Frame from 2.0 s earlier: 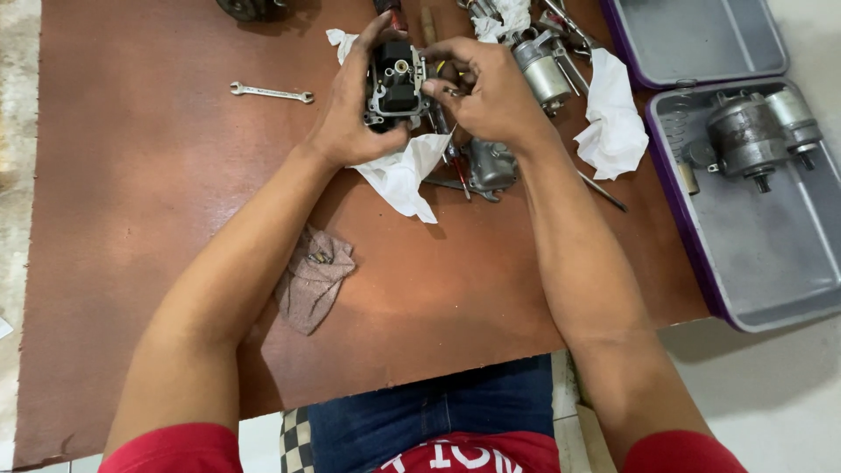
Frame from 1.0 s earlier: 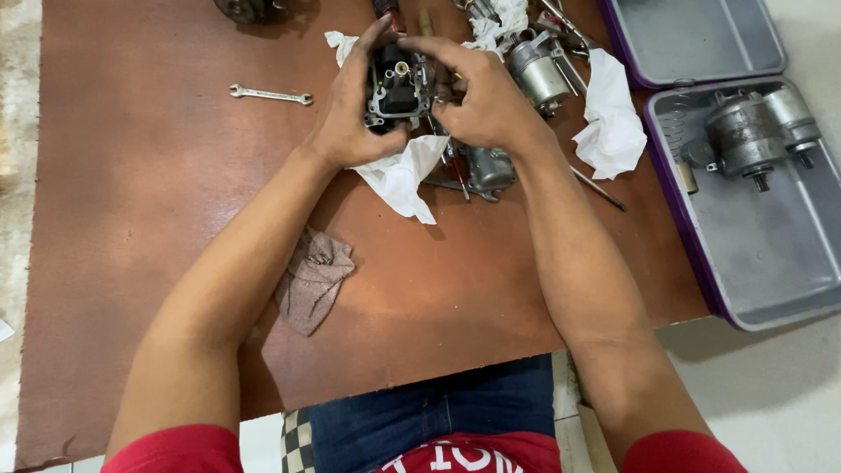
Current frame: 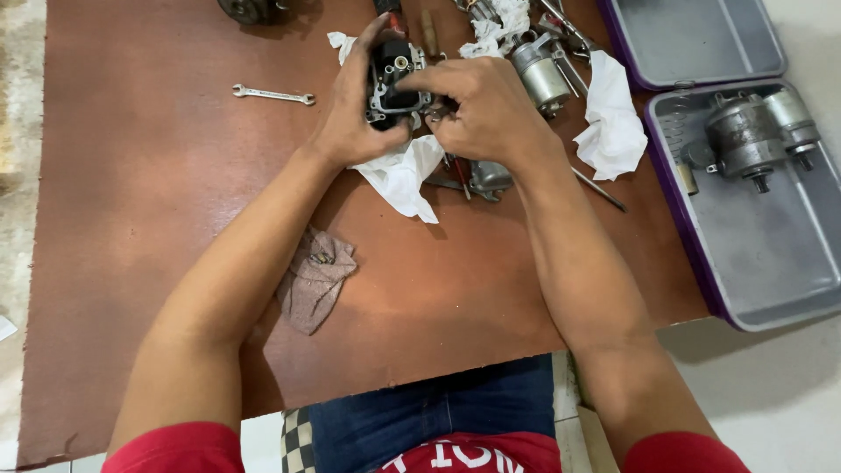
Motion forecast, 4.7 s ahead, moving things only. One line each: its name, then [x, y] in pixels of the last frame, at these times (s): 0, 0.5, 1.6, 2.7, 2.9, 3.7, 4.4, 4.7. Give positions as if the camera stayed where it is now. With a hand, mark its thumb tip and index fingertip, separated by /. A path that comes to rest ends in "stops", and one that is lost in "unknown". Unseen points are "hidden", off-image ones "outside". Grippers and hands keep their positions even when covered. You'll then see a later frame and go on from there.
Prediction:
open carburetor body with black floats: [396, 81] [406, 98] [435, 126] [425, 106] [426, 103] [430, 93] stops
left hand: [404, 124]/[384, 19] [415, 136]/[397, 27] [426, 151]/[427, 51] [432, 147]/[399, 19] [431, 143]/[397, 19] [435, 132]/[390, 25] stops
right hand: [445, 112]/[403, 85] [449, 109]/[404, 47] [457, 117]/[445, 91] [459, 110]/[450, 76] [463, 101]/[447, 72] [463, 82]/[446, 56] [460, 79]/[445, 51] [462, 77]/[445, 45]

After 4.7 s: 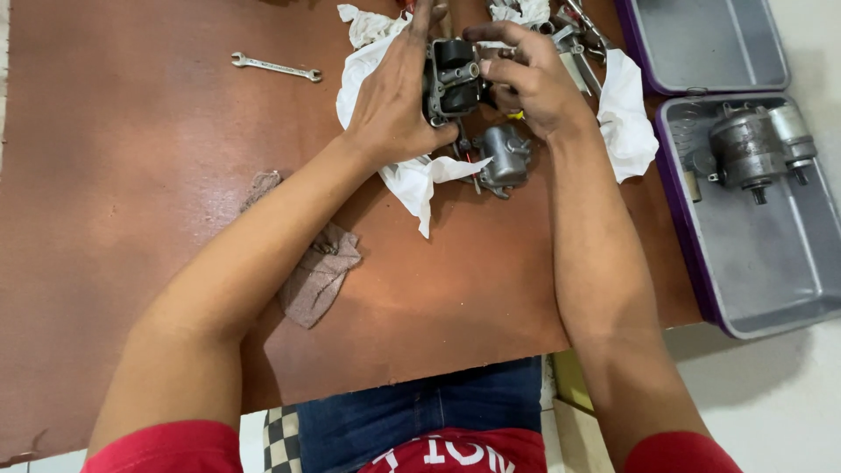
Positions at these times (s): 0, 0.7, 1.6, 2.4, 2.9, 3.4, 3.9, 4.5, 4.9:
open carburetor body with black floats: [452, 79] [450, 78] [451, 80] [452, 80] [430, 44] stops
left hand: [449, 121]/[423, 4] [449, 121]/outside [450, 123]/outside [450, 123]/[444, 10] [444, 80]/[400, 3] [446, 73]/[402, 10] [450, 76]/[402, 7] [449, 75]/outside [447, 73]/outside
right hand: [486, 69]/[468, 33] [484, 74]/[471, 24] [486, 73]/[475, 21] [486, 74]/[476, 21] [482, 68]/[463, 18] [460, 72]/[450, 15] [466, 65]/[453, 16] [473, 49]/[456, 15] [464, 52]/[445, 5]

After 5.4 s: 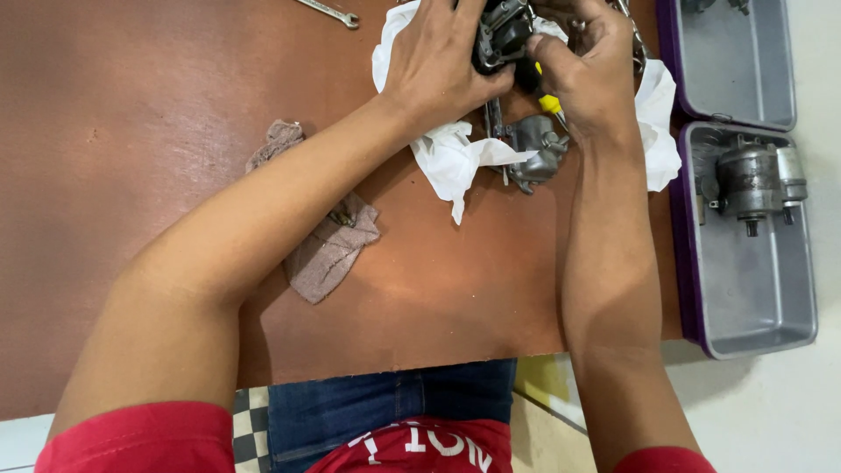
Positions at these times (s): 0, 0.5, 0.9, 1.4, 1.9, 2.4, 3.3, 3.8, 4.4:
open carburetor body with black floats: [502, 32] [502, 27] [504, 27] [506, 35] [501, 43] [488, 12] [485, 12] [488, 16] [492, 19]
left hand: [505, 66]/outside [508, 70]/outside [512, 86]/outside [517, 97]/outside [521, 97]/outside [498, 68]/outside [500, 71]/outside [490, 75]/outside [488, 76]/outside
right hand: [538, 45]/outside [531, 40]/outside [524, 47]/outside [517, 57]/outside [524, 68]/outside [527, 63]/outside [540, 69]/outside [547, 71]/outside [550, 74]/outside

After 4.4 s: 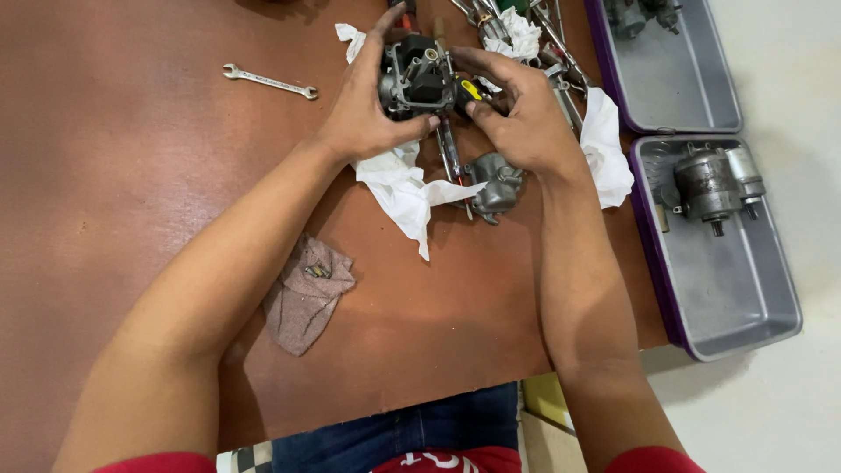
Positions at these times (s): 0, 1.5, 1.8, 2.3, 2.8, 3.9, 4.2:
left hand: [429, 121]/[401, 8] [429, 135]/[413, 21] [428, 134]/[412, 20] [432, 139]/[409, 14] [430, 137]/[414, 23] [425, 120]/[413, 27] [425, 120]/[416, 28]
right hand: [478, 114]/[456, 52] [453, 127]/[453, 60] [454, 125]/[452, 59] [459, 127]/[458, 71] [465, 115]/[457, 75] [404, 235]/[398, 227] [400, 236]/[391, 218]

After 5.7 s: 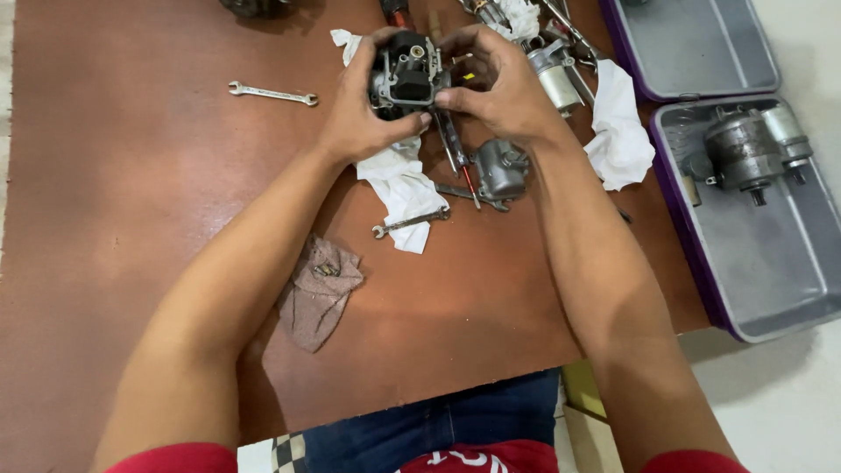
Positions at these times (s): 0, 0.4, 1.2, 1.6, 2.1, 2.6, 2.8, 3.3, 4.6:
open carburetor body with black floats: [406, 74] [405, 75] [406, 81] [406, 80] [416, 80] [399, 44] [400, 48] [420, 63] [417, 63]
wooden-handled pick tool: [435, 26] [435, 26] [435, 26] [434, 22] outside outside outside outside outside
left hand: [423, 119]/[401, 33] [422, 117]/[402, 33] [421, 122]/[397, 40] [422, 121]/[397, 36] [435, 121]/[402, 30] [424, 84]/[376, 4] [429, 86]/[381, 0] [444, 96]/[413, 19] [432, 95]/[414, 33]
right hand: [439, 110]/[440, 45] [435, 111]/[440, 49] [460, 80]/[466, 69] [444, 58]/[443, 56] [471, 10]/[471, 7] outside outside outside [464, 17]/[463, 20]

